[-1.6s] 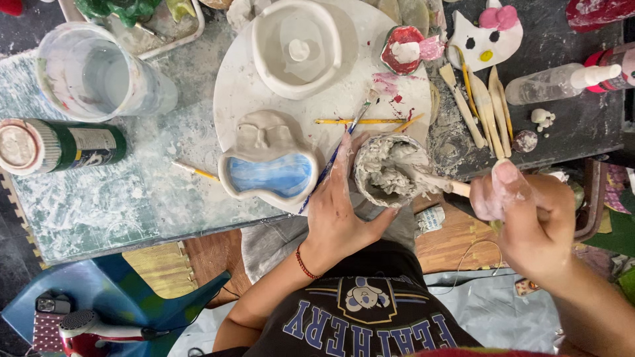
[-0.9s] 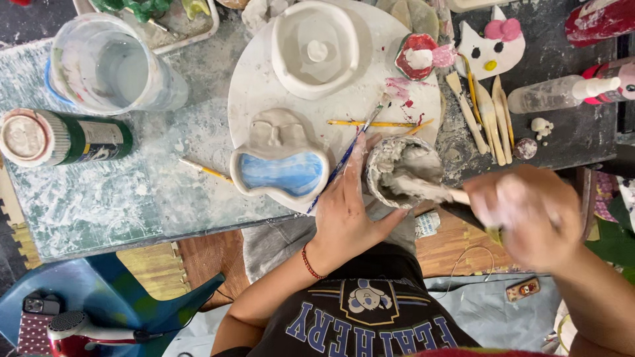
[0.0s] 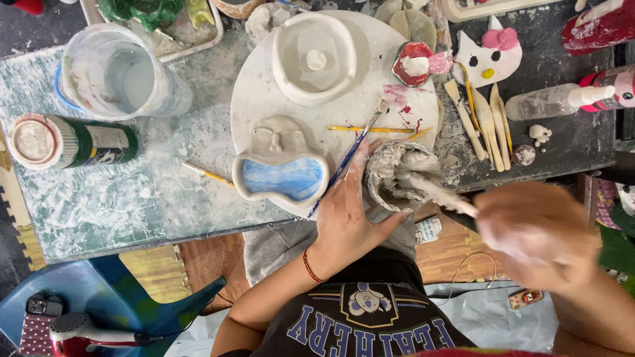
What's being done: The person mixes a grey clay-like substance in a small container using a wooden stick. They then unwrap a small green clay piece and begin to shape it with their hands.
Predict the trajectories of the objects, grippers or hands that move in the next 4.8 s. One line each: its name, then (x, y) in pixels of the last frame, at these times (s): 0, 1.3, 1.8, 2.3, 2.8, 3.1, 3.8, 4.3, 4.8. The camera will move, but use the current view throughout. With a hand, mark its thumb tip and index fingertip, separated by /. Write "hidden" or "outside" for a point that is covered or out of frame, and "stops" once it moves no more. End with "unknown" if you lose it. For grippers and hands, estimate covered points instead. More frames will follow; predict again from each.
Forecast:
wooden mixing stick: (451, 200) (465, 171) (442, 177) (439, 189) (441, 191) (440, 191) (482, 199) (453, 183) (441, 166)
right hand: (510, 231)/(531, 254) (459, 145)/(473, 156) (442, 163)/(470, 180) (442, 182)/(463, 194) (450, 185)/(456, 195) (451, 186)/(454, 195) (496, 204)/(517, 200) (467, 194)/(481, 187) (451, 175)/(465, 159)

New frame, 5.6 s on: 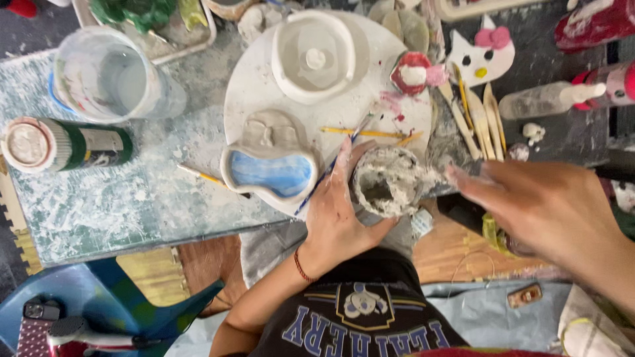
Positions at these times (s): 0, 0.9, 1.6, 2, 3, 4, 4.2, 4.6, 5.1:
wooden mixing stick: (439, 175) (438, 189) (437, 186) (439, 174) hidden (423, 194) (432, 178) (444, 189) (470, 233)
small container of grey clay: (389, 181) (389, 184) (392, 183) (390, 178) (372, 188) (389, 176) stops
right hand: (501, 198)/(452, 170) (532, 235)/(471, 190) (510, 235)/(466, 186) (458, 190)/(473, 200) (416, 181)/(409, 172) (468, 215)/(427, 185) (464, 193)/(467, 183) (471, 200)/(485, 197) (502, 240)/(495, 213)

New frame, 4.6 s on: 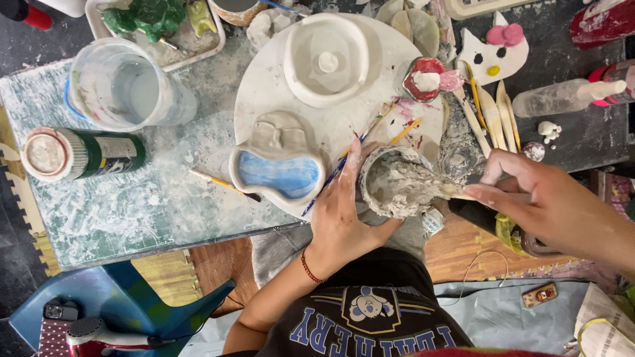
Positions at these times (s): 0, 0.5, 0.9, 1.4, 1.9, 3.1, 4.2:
wooden mixing stick: (452, 190) (480, 235) (448, 200) (447, 187) (450, 192) (486, 210) (437, 197)
right hand: (480, 201)/(495, 198) (513, 243)/(506, 215) (476, 226)/(480, 206) (468, 204)/(463, 188) (526, 171)/(503, 201) (549, 226)/(535, 212) (450, 214)/(443, 203)

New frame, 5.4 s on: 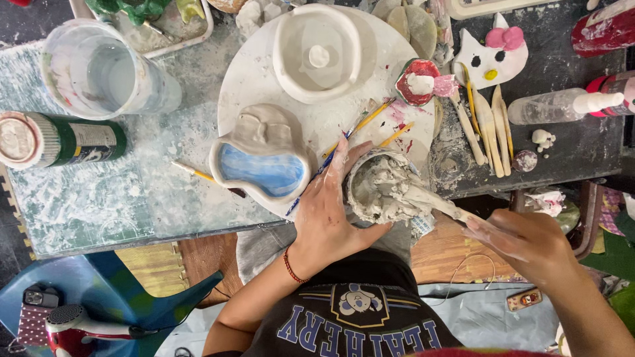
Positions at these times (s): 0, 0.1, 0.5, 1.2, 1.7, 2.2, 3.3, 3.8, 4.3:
wooden mixing stick: (446, 208) (449, 210) (501, 227) (438, 211) (457, 226) (450, 238) (458, 221) (412, 200) (435, 206)
left hand: (391, 219)/(337, 139) (390, 219)/(336, 138) (388, 223)/(332, 140) (384, 223)/(328, 137) (375, 214)/(340, 144) (374, 221)/(337, 143) (382, 226)/(348, 152) (387, 222)/(341, 145) (384, 219)/(344, 141)
right hand: (471, 239)/(468, 220) (477, 244)/(474, 224) (516, 243)/(516, 241) (458, 218)/(464, 213) (483, 246)/(490, 240) (480, 253)/(483, 248) (474, 239)/(473, 229) (437, 204)/(440, 206) (461, 210)/(452, 209)

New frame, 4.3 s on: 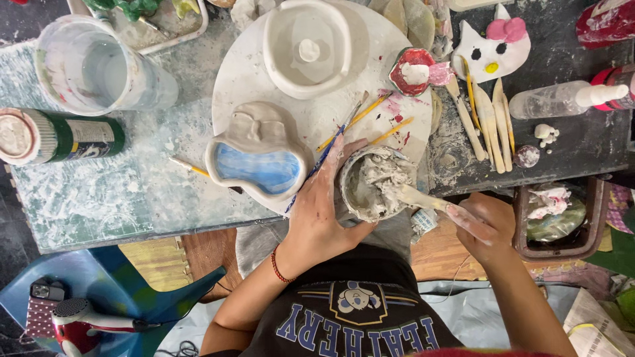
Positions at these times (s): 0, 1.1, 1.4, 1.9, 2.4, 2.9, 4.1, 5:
wooden mixing stick: (432, 203) (463, 215) (464, 214) (462, 213) (469, 212) (466, 235) (406, 204) (463, 223)
small container of grey clay: (377, 182) (379, 178) (382, 178) (393, 173) (399, 171) (402, 169) (386, 181) (380, 183)
left hand: (376, 215)/(334, 136) (379, 212)/(331, 139) (373, 219)/(346, 145) (392, 209)/(350, 143) (400, 202)/(358, 140) (412, 201)/(359, 136) (384, 216)/(345, 131) (381, 217)/(346, 130)
right hand: (458, 207)/(448, 207) (490, 244)/(502, 230) (490, 247)/(506, 233) (480, 254)/(494, 238) (488, 258)/(499, 237) (494, 269)/(510, 258) (419, 210)/(430, 214) (474, 228)/(482, 240)

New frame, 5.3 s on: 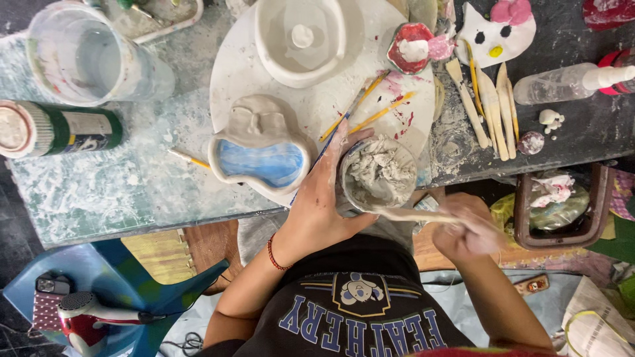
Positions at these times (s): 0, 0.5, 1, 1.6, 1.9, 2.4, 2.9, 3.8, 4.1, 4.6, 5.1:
wooden mixing stick: (422, 216) (416, 201) (479, 213) (421, 202) (468, 208) (414, 194) (481, 184) (474, 136) (464, 128) (503, 129) (443, 168)
small container of grey clay: (378, 174) (368, 182) (363, 183) (361, 183) (361, 182) (362, 181) (361, 182) (358, 197) stops
left hand: (378, 215)/(342, 118) (366, 216)/(334, 120) (366, 219)/(333, 124) (362, 216)/(329, 127) (362, 219)/(329, 128) (367, 218)/(326, 129) (362, 220)/(318, 141) (307, 232)/(250, 182) (296, 224)/(251, 183) (382, 142)/(417, 102) (386, 100)/(415, 52)
right hand: (445, 221)/(448, 217) (441, 205)/(439, 210) (494, 219)/(493, 217) (448, 206)/(446, 202) (494, 220)/(493, 211) (421, 194)/(425, 194) (484, 205)/(500, 208) (509, 163)/(513, 163) (512, 167)/(503, 163) (508, 169)/(512, 162) (460, 177)/(464, 168)

